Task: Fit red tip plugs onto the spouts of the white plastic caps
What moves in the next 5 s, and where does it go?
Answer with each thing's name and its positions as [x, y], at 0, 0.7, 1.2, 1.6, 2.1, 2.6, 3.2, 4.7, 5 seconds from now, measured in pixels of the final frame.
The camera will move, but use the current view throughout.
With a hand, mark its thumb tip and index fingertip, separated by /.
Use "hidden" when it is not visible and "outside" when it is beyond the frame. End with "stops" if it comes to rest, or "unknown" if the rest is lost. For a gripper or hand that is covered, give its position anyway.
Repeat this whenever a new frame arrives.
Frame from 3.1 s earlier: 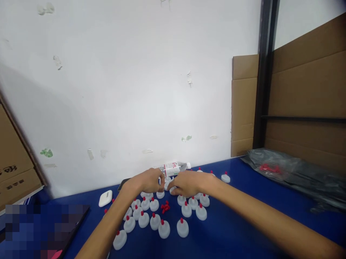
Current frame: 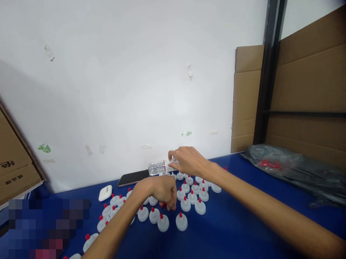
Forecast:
white plastic spout cap: [174, 162] [170, 162] [170, 161] [163, 154] [162, 154] [166, 164] hidden hidden hidden
red tip plug: hidden [162, 157] [163, 156] [157, 151] hidden hidden hidden hidden hidden
left hand: [168, 206]/[174, 212] [167, 156]/[166, 161] [166, 154]/[164, 157] [158, 151]/[163, 153] [159, 156]/[166, 156] [168, 165]/[164, 172] [165, 194]/[162, 194] [174, 186]/[172, 181] [173, 185]/[171, 181]
right hand: [171, 163]/[172, 160] [172, 164]/[167, 159] [170, 160]/[168, 159] [164, 157]/[164, 159] [165, 158]/[165, 162] [165, 164]/[172, 167] [167, 174]/[185, 181] [182, 165]/[180, 159] [179, 166]/[177, 161]

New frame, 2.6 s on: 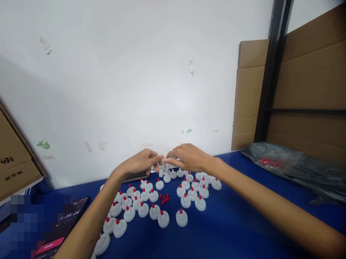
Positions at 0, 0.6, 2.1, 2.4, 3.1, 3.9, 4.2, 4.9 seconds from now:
white plastic spout cap: hidden hidden [182, 160] [182, 159] [176, 158] [165, 149] [165, 147] [172, 149]
left hand: [169, 163]/[164, 170] [164, 191]/[161, 191] [174, 183]/[172, 178] [173, 183]/[171, 178] [169, 161]/[169, 164] [169, 150]/[172, 154] [169, 148]/[171, 154] [170, 151]/[170, 163]
right hand: [165, 162]/[172, 164] [167, 172]/[185, 178] [182, 162]/[180, 157] [179, 163]/[177, 158] [173, 162]/[173, 159] [166, 151]/[163, 148] [165, 149]/[163, 148] [168, 149]/[168, 149]

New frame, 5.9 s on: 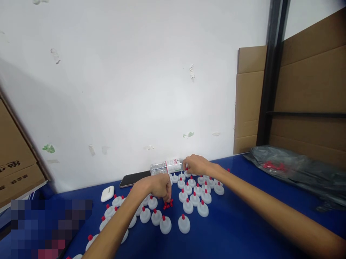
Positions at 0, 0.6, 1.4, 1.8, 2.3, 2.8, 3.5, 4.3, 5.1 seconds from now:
white plastic spout cap: hidden hidden [177, 156] [176, 155] [175, 153] [172, 152] [179, 168] hidden hidden
white plastic spout cap: hidden hidden hidden hidden hidden hidden hidden [171, 160] [178, 155]
red tip plug: hidden hidden hidden [171, 153] [170, 153] [168, 153] [177, 163] hidden hidden
left hand: [174, 202]/[171, 201] [177, 189]/[174, 188] [174, 152]/[171, 157] [174, 152]/[172, 154] [174, 150]/[171, 153] [170, 147]/[175, 153] [167, 165]/[164, 165] [168, 159]/[167, 164] [175, 185]/[173, 187]
right hand: [184, 173]/[183, 167] [180, 174]/[179, 168] [173, 156]/[173, 156] [173, 155]/[171, 157] [172, 152]/[171, 153] [170, 151]/[166, 150] [175, 166]/[177, 162] [168, 166]/[169, 155] [170, 158]/[173, 153]

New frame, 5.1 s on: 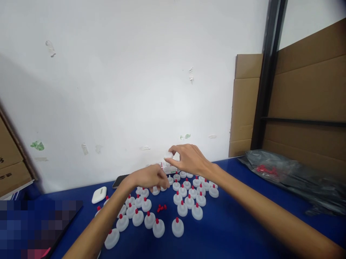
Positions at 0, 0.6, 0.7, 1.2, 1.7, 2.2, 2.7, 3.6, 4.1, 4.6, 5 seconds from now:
white plastic spout cap: [175, 157] [176, 159] [176, 159] [173, 159] [173, 157] [168, 153] [165, 153] [166, 161] [151, 172] [153, 182] hidden
white plastic spout cap: hidden hidden hidden hidden hidden hidden hidden hidden [171, 180] [170, 174] [169, 170]
left hand: [170, 187]/[168, 189] [172, 205]/[169, 205] [173, 200]/[169, 200] [165, 157]/[167, 157] [168, 158]/[170, 159] [166, 152]/[167, 149] [167, 154]/[170, 158] [164, 156]/[163, 162] [154, 167]/[151, 166] [156, 173]/[153, 169] [161, 209]/[163, 204]
right hand: [166, 159]/[169, 154] [167, 162]/[170, 156] [168, 162]/[170, 156] [172, 163]/[174, 157] [172, 161]/[174, 157] [168, 158]/[165, 149] [165, 157]/[160, 153] [163, 167]/[164, 159] [167, 176]/[168, 171] unknown

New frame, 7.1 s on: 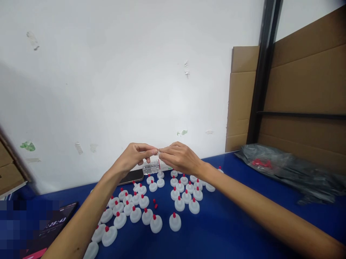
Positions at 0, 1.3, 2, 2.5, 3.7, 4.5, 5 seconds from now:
white plastic spout cap: [159, 153] [167, 173] hidden hidden hidden hidden hidden
left hand: [160, 151]/[159, 154] [156, 192]/[152, 192] [161, 199]/[159, 196] [152, 181]/[149, 183] [149, 163]/[151, 166] [154, 164]/[149, 165] [153, 164]/[149, 165]
right hand: [165, 156]/[161, 160] [166, 177]/[163, 176] [160, 178]/[160, 177] [158, 179]/[159, 178] [153, 185]/[156, 183] [155, 183]/[153, 182] [155, 182]/[155, 184]

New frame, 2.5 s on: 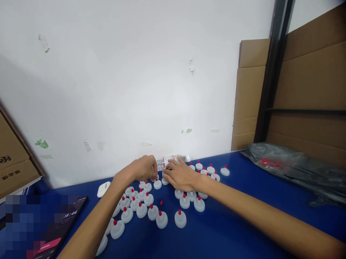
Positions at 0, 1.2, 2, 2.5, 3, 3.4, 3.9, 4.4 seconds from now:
white plastic spout cap: hidden hidden hidden hidden [163, 173] [165, 160] [163, 154] [162, 151]
red tip plug: hidden [157, 160] [157, 161] [156, 160] [155, 160] [154, 157] [157, 155] [158, 151]
left hand: [157, 178]/[154, 180] [154, 161]/[156, 163] [158, 161]/[154, 163] [158, 161]/[154, 163] [158, 161]/[154, 163] [157, 157]/[153, 160] [158, 155]/[159, 158] [160, 151]/[160, 153]
right hand: [163, 176]/[164, 175] [159, 182]/[161, 180] [160, 181]/[158, 179] [161, 180]/[160, 181] [160, 177]/[168, 186] [164, 158]/[161, 166] [167, 149]/[162, 157] [169, 145]/[162, 153]

